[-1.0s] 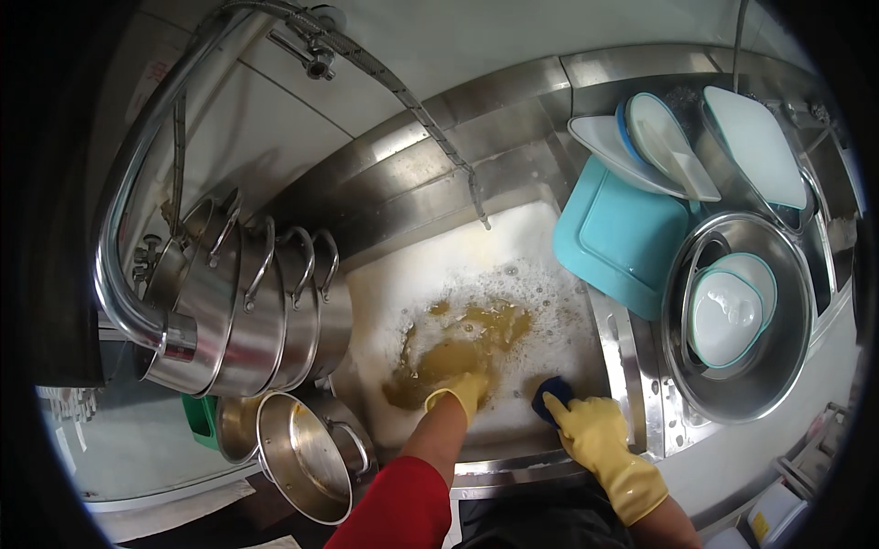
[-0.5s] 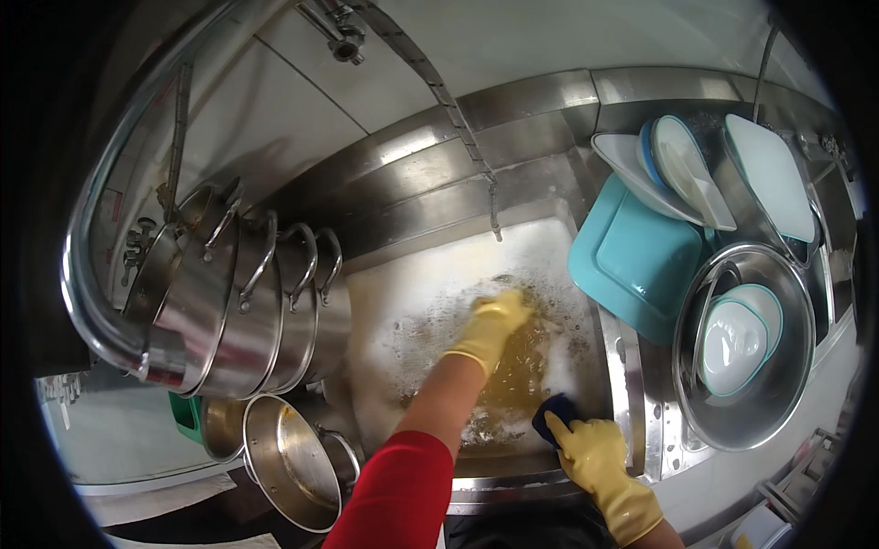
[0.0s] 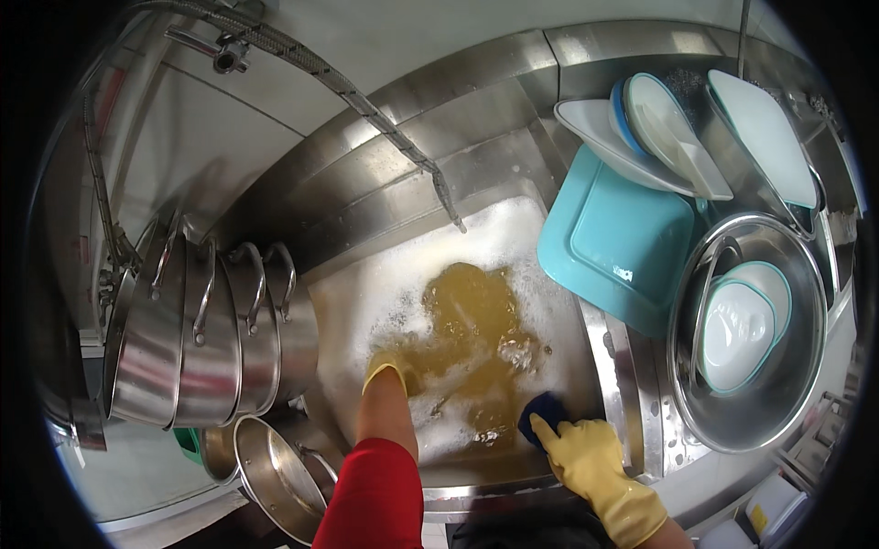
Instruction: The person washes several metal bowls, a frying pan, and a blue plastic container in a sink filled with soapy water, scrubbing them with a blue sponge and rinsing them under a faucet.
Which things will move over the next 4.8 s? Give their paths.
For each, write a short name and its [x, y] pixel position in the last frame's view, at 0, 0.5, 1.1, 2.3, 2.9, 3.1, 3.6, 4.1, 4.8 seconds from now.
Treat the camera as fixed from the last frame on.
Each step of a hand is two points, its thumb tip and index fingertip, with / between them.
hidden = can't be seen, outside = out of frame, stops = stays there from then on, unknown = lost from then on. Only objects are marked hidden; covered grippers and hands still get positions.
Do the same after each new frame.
blue sponge: [541, 419] [539, 426] [530, 447] [398, 497] [461, 469] [464, 430] [390, 190] [384, 200] [384, 200]
left hand: [410, 356]/[393, 357] [487, 351]/[481, 356] [451, 408]/[435, 372] [416, 406]/[451, 402] [451, 376]/[472, 372] [445, 366]/[465, 362] [427, 187]/[389, 175] [435, 264]/[432, 252] [561, 406]/[559, 391]
right hand: [555, 449]/[539, 422] [555, 437]/[538, 417] [556, 427]/[539, 403] [435, 471]/[444, 435] [451, 443]/[467, 410] [525, 446]/[530, 407] [598, 499]/[598, 472] [638, 480]/[638, 454] [791, 302]/[795, 276]

